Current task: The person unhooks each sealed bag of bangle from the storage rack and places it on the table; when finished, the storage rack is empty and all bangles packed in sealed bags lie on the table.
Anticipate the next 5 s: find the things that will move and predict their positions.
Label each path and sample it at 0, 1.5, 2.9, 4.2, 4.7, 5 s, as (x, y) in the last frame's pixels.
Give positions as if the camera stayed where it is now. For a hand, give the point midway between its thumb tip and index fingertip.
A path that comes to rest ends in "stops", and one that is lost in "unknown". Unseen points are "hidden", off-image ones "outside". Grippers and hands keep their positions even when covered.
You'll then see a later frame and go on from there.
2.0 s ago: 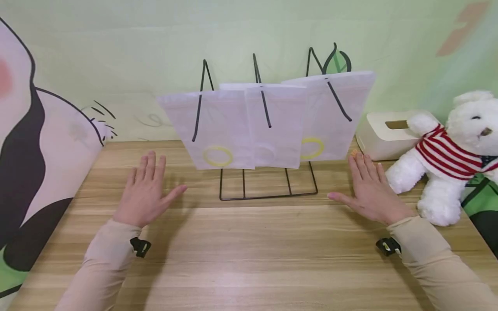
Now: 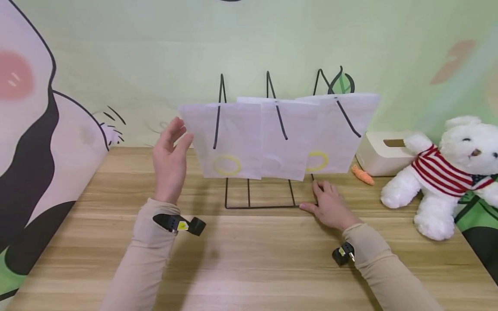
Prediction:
sealed bag with pale yellow bangle: (223, 142) (221, 143) (218, 162) (214, 180) (203, 187) (184, 196)
left hand: (188, 128) (195, 125) (189, 135) (184, 152) (174, 159) (151, 170)

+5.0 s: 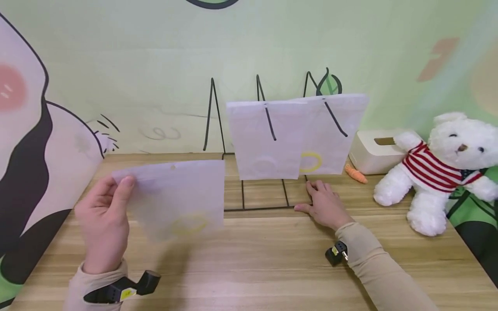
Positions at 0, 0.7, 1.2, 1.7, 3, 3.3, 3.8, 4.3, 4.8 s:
sealed bag with pale yellow bangle: (175, 199) (131, 217) (108, 229) (102, 246) (129, 250) (130, 255) (130, 259) stops
left hand: (141, 175) (80, 195) (56, 203) (58, 208) (103, 205) (111, 207) stops

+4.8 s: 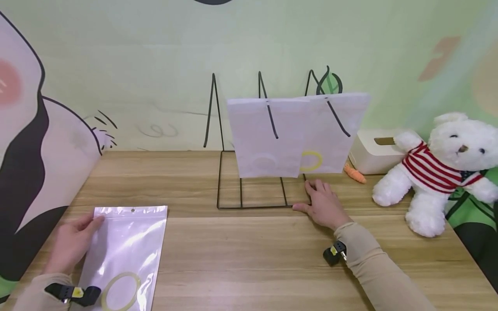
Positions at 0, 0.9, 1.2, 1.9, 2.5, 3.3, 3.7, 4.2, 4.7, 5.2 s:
left hand: (108, 208) (108, 208) (107, 208) (107, 205) (143, 169) (211, 146) (227, 138) (231, 129) stops

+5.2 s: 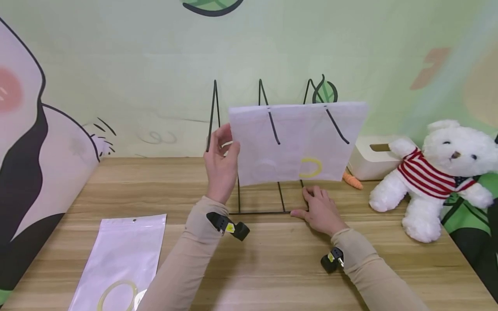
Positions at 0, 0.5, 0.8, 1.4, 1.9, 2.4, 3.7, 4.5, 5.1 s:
sealed bag with white bangle: (268, 145) (268, 146) (269, 146) (269, 147) (269, 151) (267, 157) (273, 169) (275, 176) (278, 179)
left hand: (233, 135) (235, 135) (239, 135) (242, 135) (240, 138) (240, 141) (240, 146) (240, 150) (241, 154)

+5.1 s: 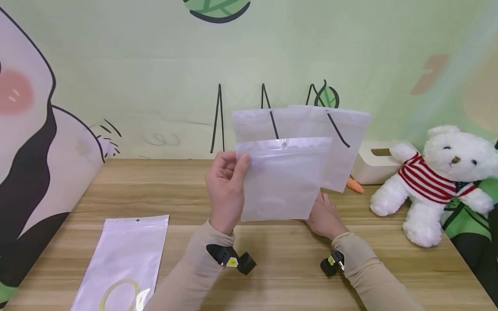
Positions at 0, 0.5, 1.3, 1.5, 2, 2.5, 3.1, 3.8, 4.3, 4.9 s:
sealed bag with white bangle: (280, 181) (274, 191) (246, 206) (243, 210) (231, 208) (224, 206) (222, 205) (218, 205) (215, 214) (210, 229)
left hand: (244, 156) (238, 167) (210, 179) (207, 181) (201, 181) (192, 178) (189, 176) (186, 173) (184, 178) (183, 186)

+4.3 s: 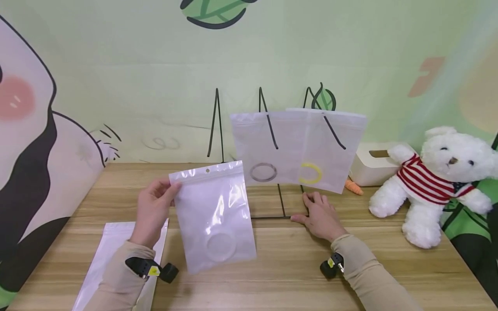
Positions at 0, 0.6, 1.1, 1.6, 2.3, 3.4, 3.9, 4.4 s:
sealed bag with white bangle: (214, 217) (209, 232) (206, 238) (205, 244) (199, 257) (195, 263) (194, 267) (194, 268)
left hand: (183, 181) (182, 189) (182, 193) (183, 198) (177, 207) (174, 215) (174, 219) (174, 223)

